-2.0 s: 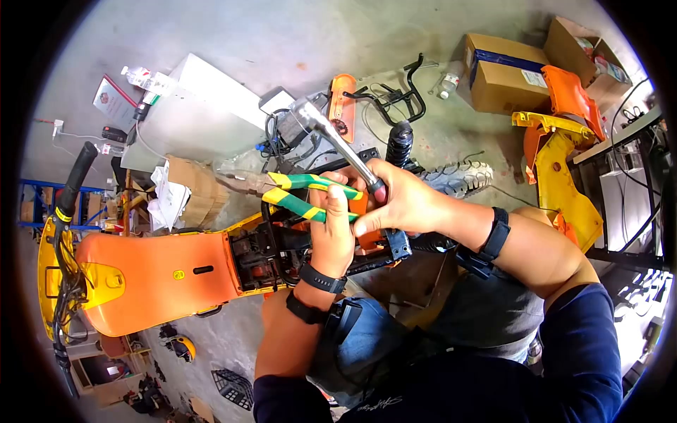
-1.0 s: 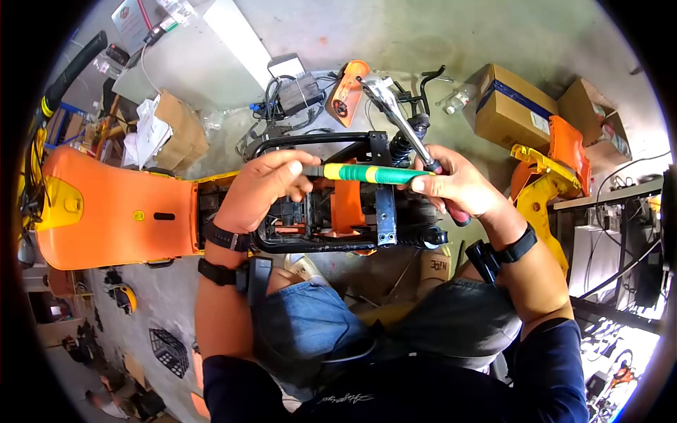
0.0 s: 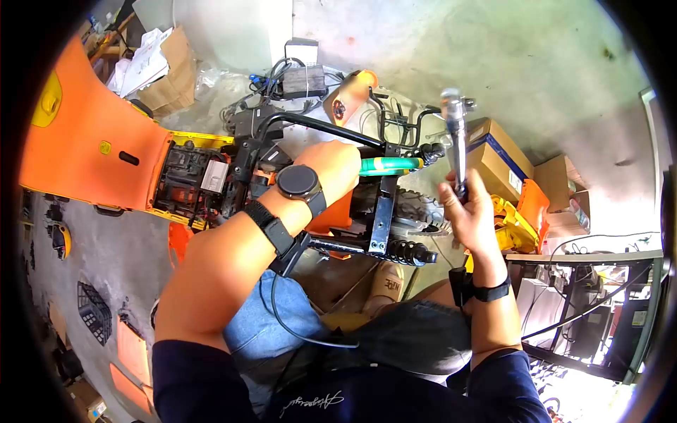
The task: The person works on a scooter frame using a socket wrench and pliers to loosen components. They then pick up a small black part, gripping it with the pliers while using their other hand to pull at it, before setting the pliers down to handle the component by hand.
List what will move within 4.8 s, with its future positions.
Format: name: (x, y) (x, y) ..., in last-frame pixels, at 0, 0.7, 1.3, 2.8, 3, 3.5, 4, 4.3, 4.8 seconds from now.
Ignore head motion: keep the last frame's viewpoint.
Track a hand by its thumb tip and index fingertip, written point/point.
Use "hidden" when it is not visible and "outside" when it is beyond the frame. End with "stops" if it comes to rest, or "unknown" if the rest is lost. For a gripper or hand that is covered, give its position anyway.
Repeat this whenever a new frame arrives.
green and yellow pliers: (372, 166) (381, 161) (387, 163) (392, 167) (392, 170) (393, 170) (397, 172) stops
ratchet socket wrench with red handle: (459, 164) (474, 175) (517, 186) (537, 183) (433, 183) (436, 184) (507, 184) (457, 176) (445, 176)
left hand: (349, 172)/(341, 169) (353, 158)/(349, 160) (359, 160)/(356, 161) (362, 169)/(361, 166) (365, 172)/(362, 169) (367, 169)/(363, 169) (369, 174)/(366, 172) stops
right hand: (440, 186)/(446, 181) (452, 183)/(454, 171) (485, 179)/(490, 176) (500, 181)/(504, 178) (434, 203)/(439, 197) (433, 205)/(438, 198) (468, 191)/(473, 185) (442, 196)/(444, 188) (435, 198)/(438, 193)

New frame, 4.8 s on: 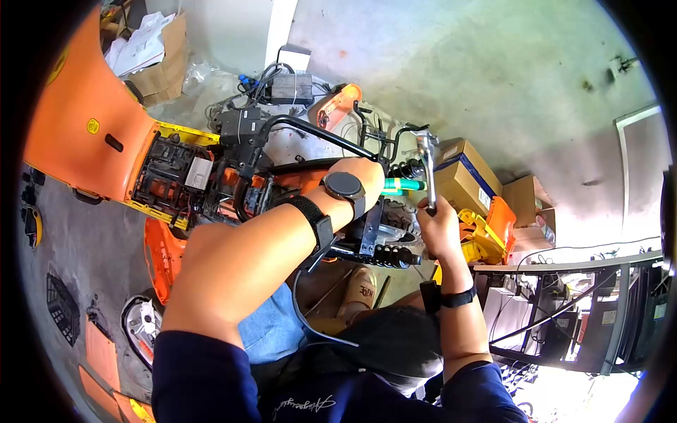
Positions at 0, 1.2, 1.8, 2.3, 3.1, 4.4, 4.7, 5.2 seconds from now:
green and yellow pliers: (391, 185) (378, 177) stops
ratchet socket wrench with red handle: (431, 188) (439, 187) (431, 185) (423, 183) (450, 189) (490, 193) (490, 200) (545, 217)
left hand: (368, 183)/(365, 181) (352, 176)/(348, 175) stops
right hand: (421, 208)/(423, 203) (426, 199)/(428, 191) (417, 203)/(416, 194) (412, 204)/(414, 199) (433, 201)/(431, 196) (461, 203)/(464, 200) (457, 204)/(462, 197) (517, 201)/(528, 193)

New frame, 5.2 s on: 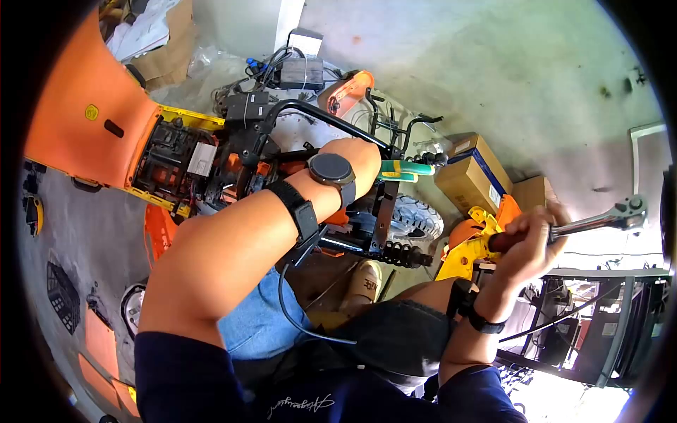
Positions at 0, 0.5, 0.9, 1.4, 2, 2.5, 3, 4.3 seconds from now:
green and yellow pliers: (390, 169) (396, 172) (393, 173) (394, 174) (398, 180) (394, 175) (327, 151) (409, 204)
ratchet socket wrench with red handle: (566, 228) (533, 206) (448, 178) (441, 186) (426, 188) (477, 189) (424, 184) (442, 171)
left hand: (361, 168)/(358, 164) (367, 166)/(364, 166) (367, 170)/(363, 168) (364, 171)/(361, 170) (372, 174)/(368, 175) (368, 168)/(363, 167) (304, 160)/(297, 153) (396, 184)/(409, 175)
right hand: (539, 209)/(551, 201) (503, 191)/(507, 189) (439, 201)/(441, 194) (428, 209)/(429, 205) (421, 210)/(423, 208) (462, 200)/(461, 199) (428, 199)/(430, 196) (410, 229)/(425, 190)

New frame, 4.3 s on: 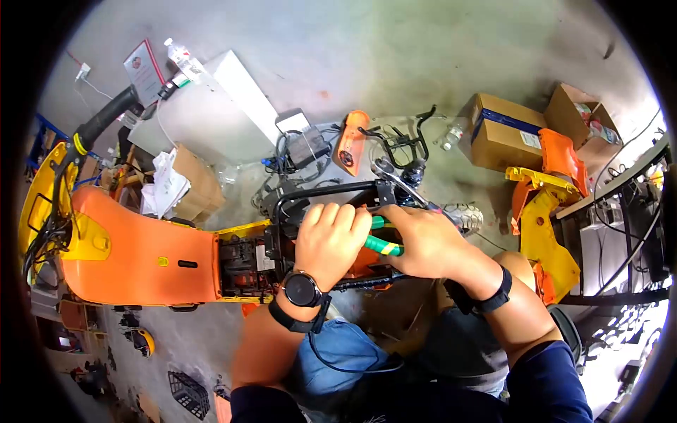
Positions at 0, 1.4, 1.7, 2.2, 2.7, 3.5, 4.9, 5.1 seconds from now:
green and yellow pliers: (374, 235) (343, 247) (348, 248) (373, 254) (366, 254) (369, 257) (369, 247) (371, 243)
small black part: hidden hidden hidden hidden (324, 281) (328, 284) (312, 277) (305, 276)
left hand: (355, 226)/(358, 214) (289, 265)/(311, 246) (293, 265)/(314, 246) (353, 293)/(346, 255) (339, 288)/(322, 245) (335, 291)/(325, 268) (321, 284)/(307, 266) (314, 282)/(300, 266)
right hand: (389, 253)/(385, 214) (392, 227)/(365, 190) (399, 230)/(368, 189) (390, 226)/(399, 192) (381, 255)/(390, 214) (386, 250)/(401, 218) (378, 248)/(393, 217) (380, 243)/(396, 212)

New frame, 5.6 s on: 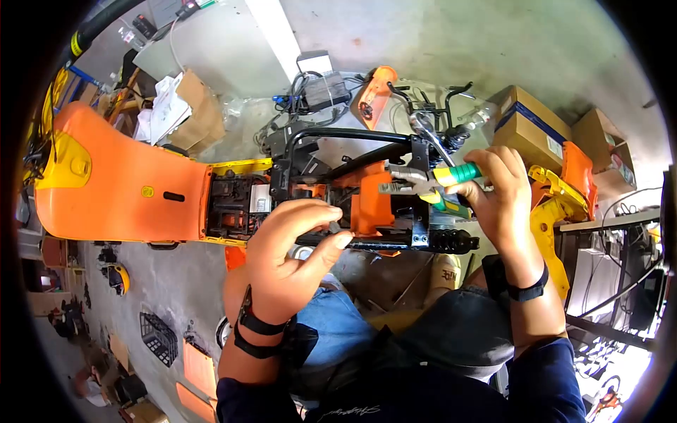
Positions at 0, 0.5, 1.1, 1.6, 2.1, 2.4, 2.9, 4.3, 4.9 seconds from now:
small black part: (334, 227) (348, 228) (352, 235) (362, 242) (376, 237) (384, 235) (396, 230) (392, 237) (395, 236)
left hand: (347, 236)/(334, 210) (358, 237)/(349, 210) (359, 244)/(351, 216) (366, 249)/(360, 223) (383, 240)/(387, 218) (382, 235)/(385, 213) (382, 242)/(382, 209) (387, 244)/(381, 231) (385, 243)/(385, 225)
right hand: (451, 186)/(471, 156) (447, 177)/(460, 159) (454, 174)/(467, 150) (450, 174)/(464, 151) (395, 235)/(391, 224) (395, 235)/(392, 222) (408, 226)/(383, 228) (405, 233)/(387, 229) (403, 239)/(400, 226)

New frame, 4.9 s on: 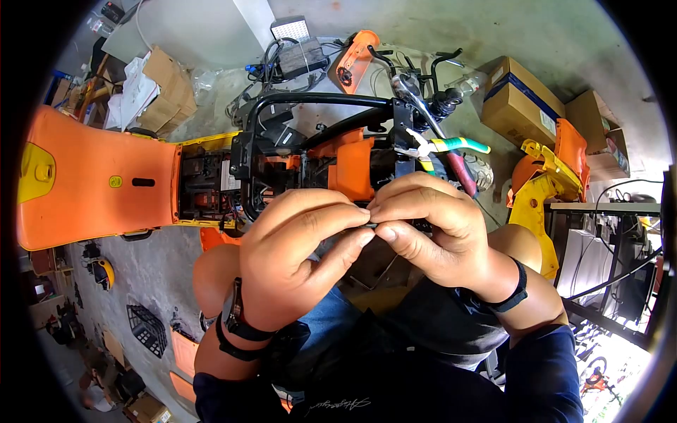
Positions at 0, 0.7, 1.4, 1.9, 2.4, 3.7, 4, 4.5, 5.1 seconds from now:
green and yellow pliers: (431, 149) (431, 149) (431, 149) (431, 150) (428, 151) (397, 173) (380, 219) (369, 224) (372, 221)
small black part: (371, 225) (369, 228) (371, 225) (346, 224) (333, 216) (335, 196) (324, 184) (337, 181) (337, 178)
left hand: (358, 234)/(357, 212) (354, 233)/(356, 224) (362, 230)/(366, 206) (350, 228)/(346, 211) (333, 222)/(332, 205) (338, 199)/(336, 189) (320, 191)/(318, 171) (332, 194)/(328, 177) (336, 195)/(333, 182)
right hand: (381, 230)/(377, 214) (380, 232)/(370, 218) (383, 226)/(376, 218) (463, 159)/(465, 132) (449, 154)/(458, 140) (398, 196)/(382, 190) (403, 263)/(362, 227) (406, 262)/(368, 230) (397, 249)/(377, 209)

